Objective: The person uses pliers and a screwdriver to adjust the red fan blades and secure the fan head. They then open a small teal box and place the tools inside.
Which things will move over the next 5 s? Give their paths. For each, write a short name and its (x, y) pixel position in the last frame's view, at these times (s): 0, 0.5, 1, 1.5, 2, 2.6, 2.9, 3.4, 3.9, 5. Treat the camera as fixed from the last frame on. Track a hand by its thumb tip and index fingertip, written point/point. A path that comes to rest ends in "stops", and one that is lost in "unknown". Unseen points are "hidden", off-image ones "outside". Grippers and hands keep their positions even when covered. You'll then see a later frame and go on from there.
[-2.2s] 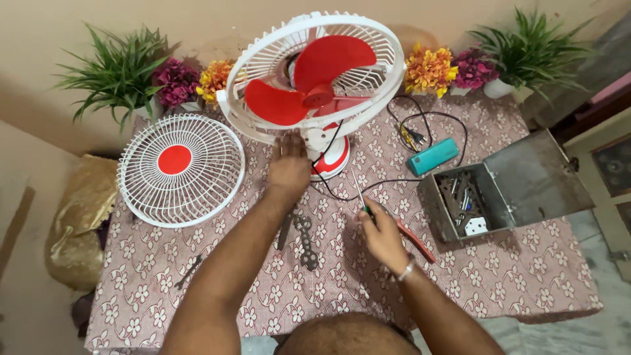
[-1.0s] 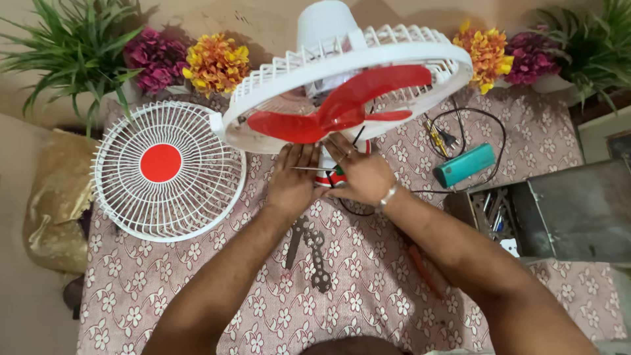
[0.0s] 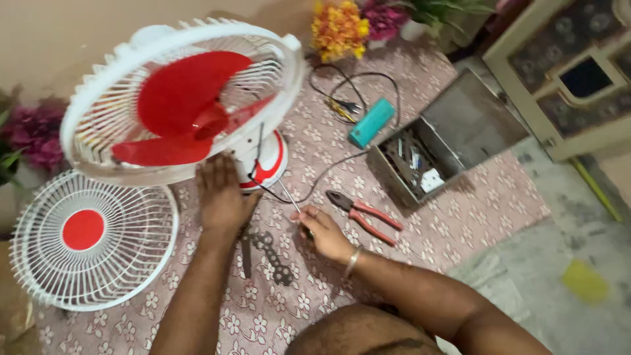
white table fan with red blades: (202, 113) (232, 90) stops
green-handled screwdriver: (300, 215) (336, 226) (349, 263) hidden hidden (324, 260) (315, 254) (315, 239) (309, 241) hidden
small teal plastic case: (372, 122) (372, 122) (372, 122) (381, 132) (342, 173) (302, 241) (300, 246) (295, 248) (295, 252) (308, 236)
thin metal screwdriver shaft: (289, 195) (325, 209) (300, 193) (338, 219) (326, 227) stops
left hand: (260, 191)/(226, 156) (326, 207)/(334, 206) (301, 185)/(310, 183) (329, 236)/(325, 213) (278, 244)/(293, 229) (284, 235)/(305, 224) (296, 244)/(297, 228) (272, 250)/(292, 228) (255, 250)/(291, 229) (285, 227)/(308, 215)
right hand: (300, 215)/(291, 219) (336, 237)/(331, 226) (350, 264)/(341, 265) (374, 151)/(394, 113) (347, 210)/(352, 141) (305, 284)/(306, 229) (302, 264)/(304, 243) (300, 257)/(300, 240) (295, 262)/(297, 247) (321, 269)/(317, 252)

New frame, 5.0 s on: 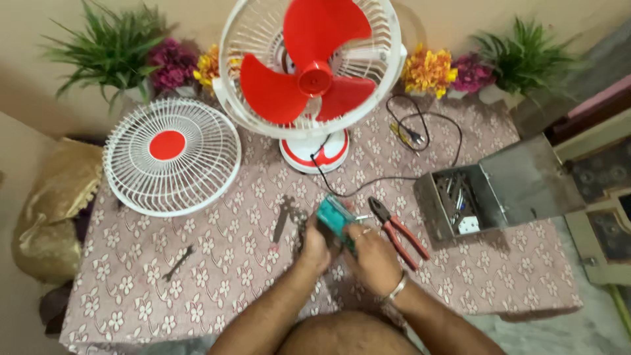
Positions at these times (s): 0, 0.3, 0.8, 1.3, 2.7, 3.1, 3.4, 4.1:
green-handled screwdriver: hidden hidden (377, 242) (389, 242) (394, 238) (397, 242) (389, 248) (373, 238)
small teal plastic case: (337, 219) (355, 222) (347, 236) (347, 243) (348, 250) (355, 257) (360, 250) (353, 256)
left hand: (319, 206)/(342, 201) (327, 206)/(326, 193) (325, 223)/(323, 203) (330, 268)/(330, 256) (338, 236)/(346, 226) (343, 242)/(343, 235) (344, 249)/(347, 229) (342, 252)/(341, 236)
right hand: (345, 247)/(347, 229) (368, 249)/(364, 237) (374, 247)/(372, 236) (379, 239)/(378, 228) (389, 243)/(391, 226) (391, 245)/(395, 227) (377, 243)/(381, 234) (357, 236)/(372, 228)

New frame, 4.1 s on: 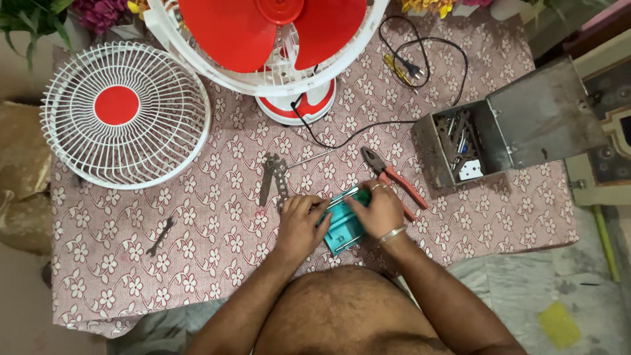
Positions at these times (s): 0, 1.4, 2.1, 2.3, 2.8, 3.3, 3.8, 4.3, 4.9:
white table fan with red blades: (274, 41) (274, 41) (274, 41) (274, 41) (274, 41) outside outside outside (269, 4)
green-handled screwdriver: (363, 197) (347, 180) (344, 179) (347, 183) (405, 149) (397, 134) (462, 8) outside (407, 70)
small teal plastic case: (342, 222) (336, 168) stops
left hand: (331, 217)/(328, 201) (312, 152)/(324, 149) (330, 158)/(347, 157) (337, 158)/(359, 161) (227, 81)/(173, 85) (216, 75)/(167, 13) (202, 40)/(167, 21) (201, 33)/(169, 19) (213, 83)/(191, 69)
right hand: (346, 197)/(362, 187) (353, 191)/(349, 175) (352, 188)/(349, 175) (358, 181)/(345, 192) (399, 151)/(394, 148) (394, 143)/(389, 140) (411, 25)/(454, 1) outside (425, 55)/(409, 68)

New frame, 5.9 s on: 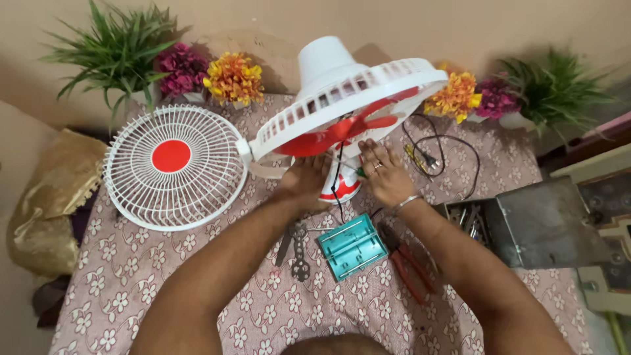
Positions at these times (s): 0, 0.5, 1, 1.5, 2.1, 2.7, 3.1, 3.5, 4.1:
white table fan with red blades: (340, 113) (353, 116) (355, 114) (351, 119) (346, 118) (347, 117) stops
green-handled screwdriver: (361, 171) (355, 171) (359, 166) (363, 166) (390, 171) (383, 164) (371, 155) (359, 156) (360, 152)
left hand: (330, 206)/(326, 150) (331, 209)/(328, 148) (327, 202)/(347, 154) (329, 198)/(348, 155) (327, 195)/(355, 166) (332, 181)/(332, 158) (331, 181)/(331, 157) (331, 181)/(331, 156) (328, 184)/(340, 156)
right hand: (358, 177)/(363, 151) (354, 177)/(361, 153) (358, 171)/(361, 146) (361, 173)/(361, 149) (391, 178)/(392, 158) (389, 172)/(390, 165) (373, 162)/(377, 155) (372, 165)/(366, 157) (365, 160)/(366, 151)

